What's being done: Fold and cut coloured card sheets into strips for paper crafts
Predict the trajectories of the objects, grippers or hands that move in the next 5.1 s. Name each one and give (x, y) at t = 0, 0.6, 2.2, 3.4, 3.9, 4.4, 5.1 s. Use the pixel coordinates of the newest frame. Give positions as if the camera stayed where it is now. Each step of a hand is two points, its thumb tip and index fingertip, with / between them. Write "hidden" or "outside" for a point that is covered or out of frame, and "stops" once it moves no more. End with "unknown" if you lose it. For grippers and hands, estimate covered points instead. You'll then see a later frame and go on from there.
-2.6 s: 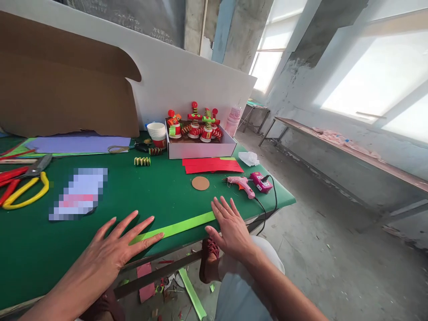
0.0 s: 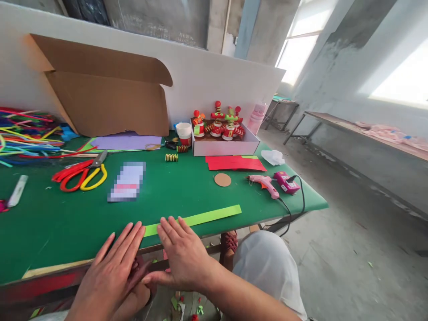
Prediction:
light green folded card strip: (189, 220) (189, 222) (209, 161) stops
small clear tape roll: (153, 147) (153, 147) (153, 147) (153, 147) (153, 147) (153, 147) (167, 143)
left hand: (146, 264)/(144, 229) (147, 256)/(146, 227) (185, 166)/(183, 168) (138, 147)/(135, 141) (141, 149)/(138, 147) (143, 149)/(141, 144) (170, 146)/(169, 143)
right hand: (138, 282)/(156, 227) (220, 228)/(226, 201) (182, 196)/(176, 179) (180, 202)/(172, 200) (179, 205)/(173, 203) (178, 206)/(174, 204) (176, 209)/(173, 206)

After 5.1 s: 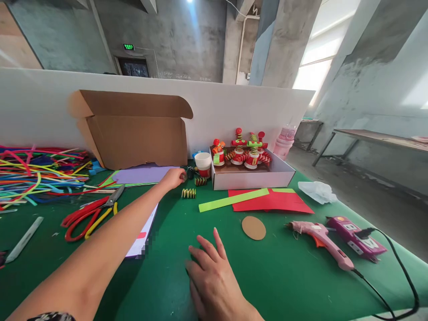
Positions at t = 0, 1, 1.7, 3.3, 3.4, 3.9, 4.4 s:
purple card sheet: (146, 174) (146, 174) (147, 174) hidden (153, 160) (160, 144) outside
left hand: (187, 178)/(186, 174) (165, 181)/(164, 177) (165, 180)/(164, 176) unknown
right hand: (189, 279)/(185, 272) (190, 285)/(184, 281) (191, 285)/(184, 283) (192, 286)/(185, 284) (192, 286)/(185, 285) (207, 249)/(198, 237) (259, 271)/(251, 248)

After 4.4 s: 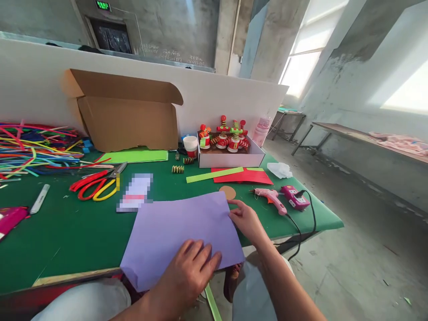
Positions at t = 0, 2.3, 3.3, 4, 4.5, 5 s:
purple card sheet: (182, 236) (181, 255) (181, 250) (185, 244) (183, 248) (184, 234)
right hand: (226, 214)/(224, 203) (228, 244)/(213, 241) (233, 243)/(221, 244) (229, 272)/(216, 241) (224, 255)/(215, 252) (226, 231)/(225, 239)

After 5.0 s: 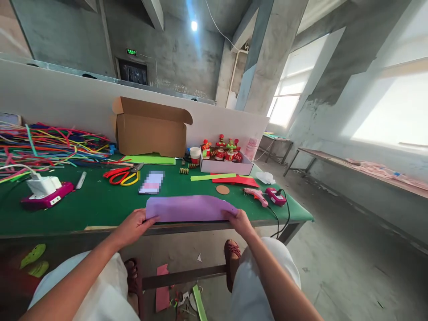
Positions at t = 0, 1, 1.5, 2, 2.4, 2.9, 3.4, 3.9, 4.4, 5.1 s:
purple card sheet: (190, 210) (190, 210) (191, 209) (192, 208) (189, 211) (190, 211) (194, 214) (212, 225) (222, 222) (221, 222)
left hand: (160, 215)/(159, 223) (160, 210)/(149, 220) (157, 209)/(152, 217) (154, 208)/(152, 216) (154, 209)/(168, 202) (150, 212)/(167, 204) (165, 224)/(173, 214) (187, 247)/(192, 235) (173, 227)/(174, 225) (175, 232)/(166, 238)
right hand: (221, 209)/(220, 219) (225, 209)/(225, 204) (226, 208)/(221, 207) (227, 209)/(220, 206) (228, 209)/(224, 204) (229, 213)/(228, 204) (232, 212)/(231, 211) (197, 230)/(198, 228) (206, 232)/(209, 226) (202, 230)/(205, 227)

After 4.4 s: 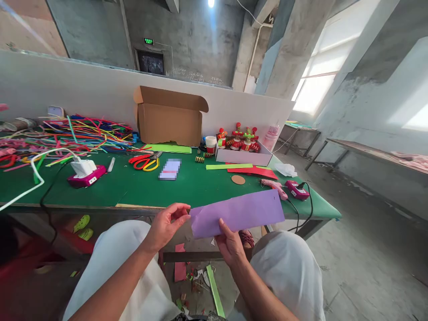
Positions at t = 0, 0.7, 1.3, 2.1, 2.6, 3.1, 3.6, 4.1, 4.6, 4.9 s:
purple card sheet: (237, 212) (236, 212) (236, 211) (204, 204) (202, 213) (203, 213) (198, 216) (207, 213) (198, 213) (197, 213)
left hand: (190, 213)/(190, 210) (191, 217)/(183, 222) (191, 213)/(190, 216) (163, 207)/(161, 205) (157, 203)/(159, 204) unknown
right hand: (220, 220)/(223, 215) (217, 218)/(220, 215) (217, 219)/(219, 216) (251, 192)/(250, 192) (250, 199)/(252, 205) (249, 201)/(253, 207) (248, 204)/(252, 208) (256, 199)/(245, 203) (242, 210)/(244, 211) (240, 209)/(243, 213)

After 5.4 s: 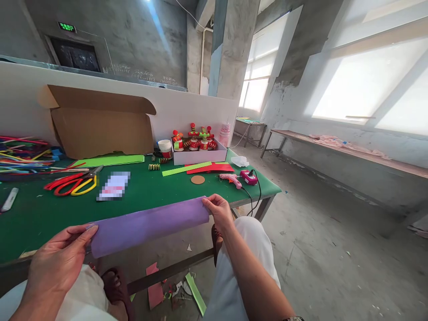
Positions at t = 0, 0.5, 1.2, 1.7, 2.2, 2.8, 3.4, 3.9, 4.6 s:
purple card sheet: (152, 224) (154, 224) (159, 221) (158, 223) (158, 223) (159, 222) (159, 222) (159, 209) (166, 203)
left hand: (97, 230)/(90, 225) (104, 227)/(90, 224) (103, 224)/(94, 217) (103, 223)/(94, 217) (103, 222)/(98, 219) (102, 223)/(98, 218) (101, 225)/(99, 214) (116, 202)/(115, 199) (125, 200)/(134, 196)
right hand: (202, 198)/(207, 204) (202, 197)/(208, 196) (203, 197)/(206, 195) (203, 196)/(207, 196) (203, 196)/(207, 196) (203, 196)/(207, 196) (204, 197)/(208, 196) (197, 184)/(201, 183) (198, 182)/(200, 181)

